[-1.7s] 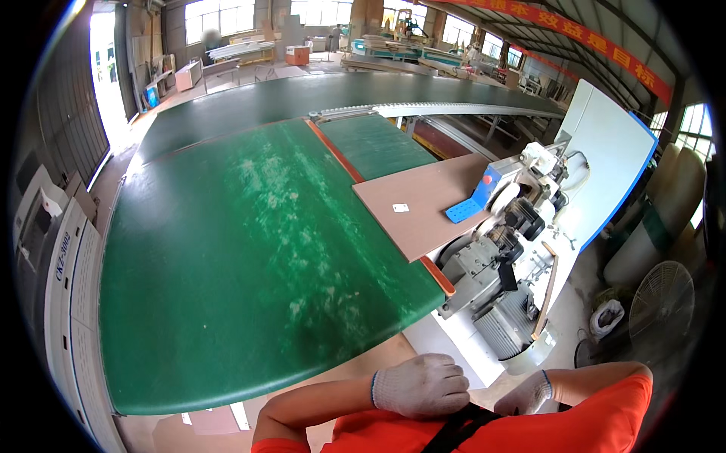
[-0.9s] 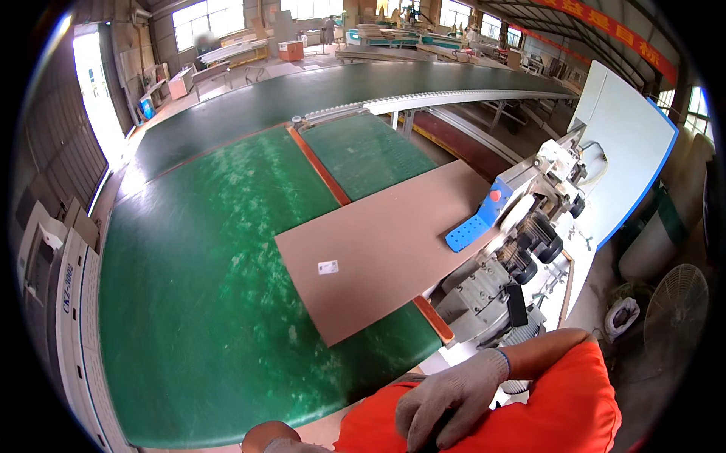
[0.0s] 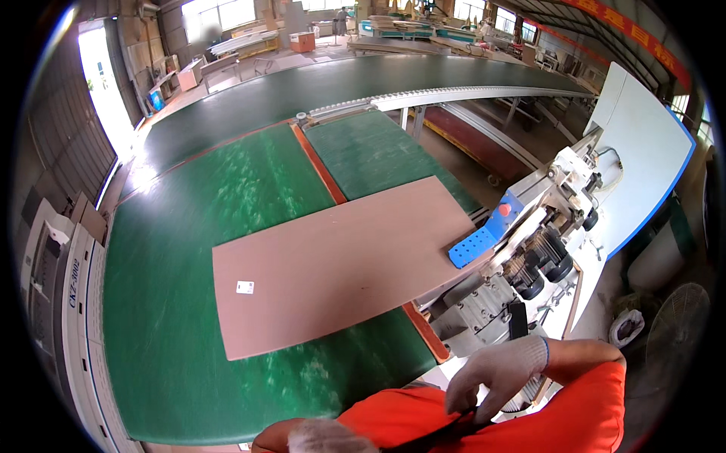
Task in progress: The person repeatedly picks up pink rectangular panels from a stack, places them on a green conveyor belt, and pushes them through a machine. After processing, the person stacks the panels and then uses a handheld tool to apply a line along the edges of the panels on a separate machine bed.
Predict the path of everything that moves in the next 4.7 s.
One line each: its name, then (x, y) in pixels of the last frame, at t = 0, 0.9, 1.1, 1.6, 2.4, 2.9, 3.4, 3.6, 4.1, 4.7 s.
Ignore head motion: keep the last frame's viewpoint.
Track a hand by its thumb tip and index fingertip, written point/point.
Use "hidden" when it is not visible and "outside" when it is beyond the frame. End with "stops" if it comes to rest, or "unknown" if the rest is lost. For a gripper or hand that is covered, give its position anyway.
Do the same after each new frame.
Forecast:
wide pink rectangular panel: (346, 263) (286, 264) (272, 264) (268, 322) (282, 417) (358, 439) outside hidden hidden hidden
left hand: outside (349, 335)/(352, 334) (316, 339)/(322, 347) (275, 411)/(276, 425) outside outside unknown
right hand: (473, 418)/(451, 413) (375, 225)/(389, 208) (364, 247)/(385, 235) (376, 366)/(401, 349) (293, 401)/(280, 392) (403, 430)/(391, 429) outside outside unknown

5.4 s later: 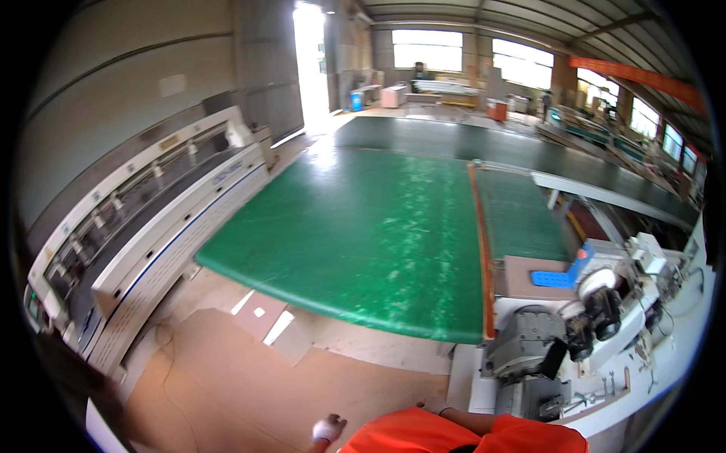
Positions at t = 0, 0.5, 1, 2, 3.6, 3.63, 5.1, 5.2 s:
narrow pink rectangular panel: (539, 275) (539, 275) (510, 274) (464, 284) (316, 323) (305, 328) hidden hidden
left hand: (346, 419)/(337, 415) (347, 324)/(339, 313) (362, 307)/(360, 297) (347, 326)/(348, 331) (311, 337)/(332, 329) (302, 340)/(322, 331) unknown
right hand: (414, 411)/(416, 411) (460, 332)/(463, 325) (423, 267)/(442, 257) (418, 276)/(437, 265) (360, 336)/(357, 333) (355, 346)/(355, 340) unknown

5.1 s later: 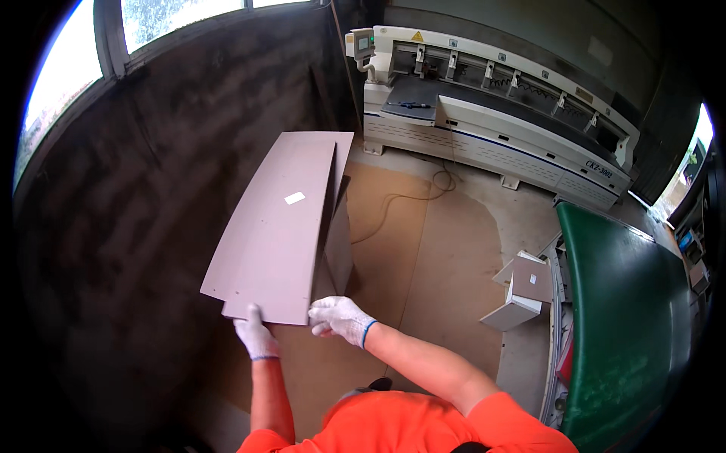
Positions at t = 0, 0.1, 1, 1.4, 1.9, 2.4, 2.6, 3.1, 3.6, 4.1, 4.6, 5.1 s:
narrow pink rectangular panel: (284, 226) (275, 220) (485, 242) stops
narrow pink rectangular panel: hidden hidden hidden hidden hidden hidden hidden hidden hidden (605, 452) (584, 408) (426, 314)
left hand: (251, 305)/(241, 294) (234, 290)/(231, 282) (389, 308)/(376, 295) (545, 384)/(556, 362) (585, 385)/(595, 367) (599, 449)/(612, 441) outside/(608, 446) (604, 436)/(615, 427) (614, 403)/(622, 392) (588, 375)/(595, 359) (508, 334)/(487, 333) (279, 327)/(267, 346)
right hand: (309, 312)/(311, 317) (320, 317)/(321, 322) (478, 413)/(472, 421) (549, 452)/(561, 452) outside outside outside outside outside outside/(539, 451) (535, 415)/(527, 410) (410, 346)/(405, 348)

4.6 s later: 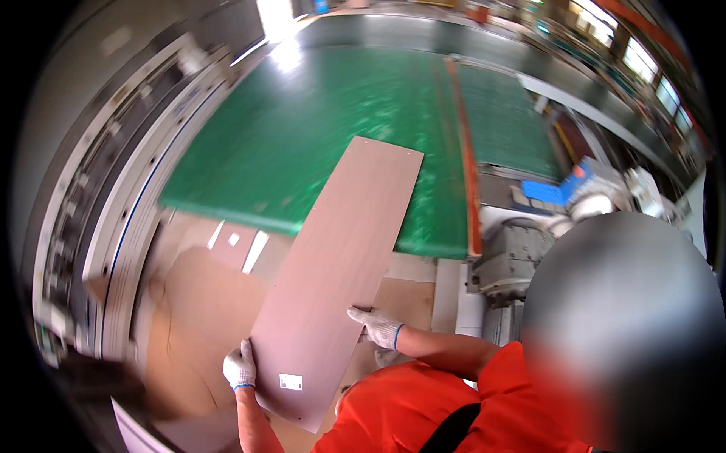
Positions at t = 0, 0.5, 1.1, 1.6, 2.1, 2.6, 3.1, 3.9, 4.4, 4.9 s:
narrow pink rectangular panel: (338, 272) outside outside hidden outside (134, 444) stops
left hand: (244, 341)/(246, 358) outside outside outside outside (303, 336)/(283, 326) (337, 237)/(319, 221) (360, 171)/(350, 155) (363, 162)/(359, 150) (388, 168)/(383, 149)
right hand: (348, 310)/(344, 311) (249, 447)/(256, 444) outside (285, 395)/(285, 392) (381, 362)/(387, 354) (388, 299)/(391, 297) (467, 244)/(480, 233) (473, 226)/(477, 241) stops

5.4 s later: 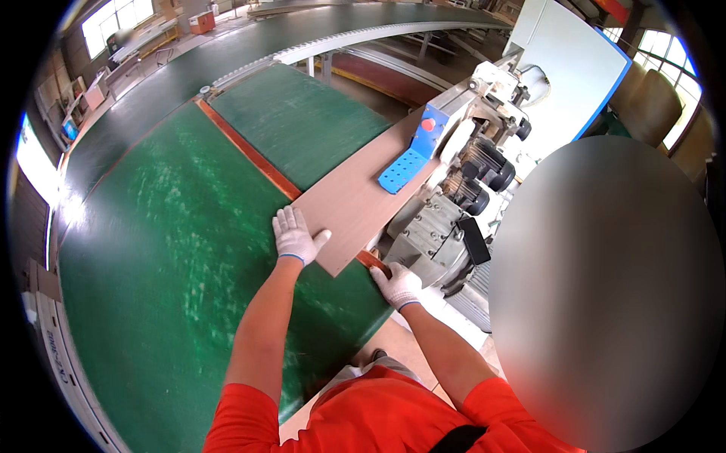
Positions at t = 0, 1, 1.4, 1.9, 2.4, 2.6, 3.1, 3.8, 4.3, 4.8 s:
narrow pink rectangular panel: (363, 198) (383, 140) (399, 133) (382, 197) (276, 386) (272, 451) outside hidden hidden hidden
left hand: (325, 231)/(292, 207) (310, 225)/(279, 207) (298, 214)/(274, 202) (266, 285)/(245, 271) (382, 354)/(359, 326) (419, 384)/(393, 361) (384, 421)/(377, 412) outside outside outside
right hand: (372, 268)/(388, 271) (337, 257)/(342, 221) (357, 231)/(364, 199) (393, 237)/(406, 216) (409, 296)/(400, 295) (400, 331)/(383, 316) (420, 414)/(403, 417) (427, 416)/(419, 412) outside outside

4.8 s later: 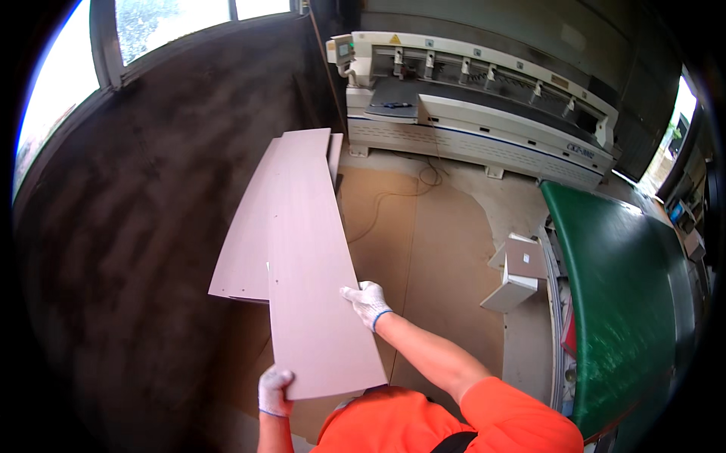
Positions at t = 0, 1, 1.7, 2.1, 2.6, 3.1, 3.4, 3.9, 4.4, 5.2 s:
narrow pink rectangular panel: (312, 249) (329, 214) (477, 255) stops
narrow pink rectangular panel: hidden hidden hidden hidden (629, 428) (622, 421) (625, 407) (626, 395) (602, 403) (511, 352)
left hand: (288, 376)/(294, 362) (275, 285)/(286, 305) (518, 359)/(511, 355) (574, 381)/(579, 369) (612, 394)/(623, 382) (622, 395)/(628, 386) (623, 375)/(627, 366) (592, 349)/(595, 338) (512, 327)/(495, 333) (346, 299)/(339, 311)
right hand: (340, 288)/(347, 291) (452, 393)/(453, 400) (527, 437)/(524, 439) (572, 447)/(573, 450) (587, 435)/(580, 446) (584, 435)/(577, 447) (585, 437)/(577, 448) (567, 390)/(586, 388) (545, 400)/(567, 390) (542, 384)/(531, 383)

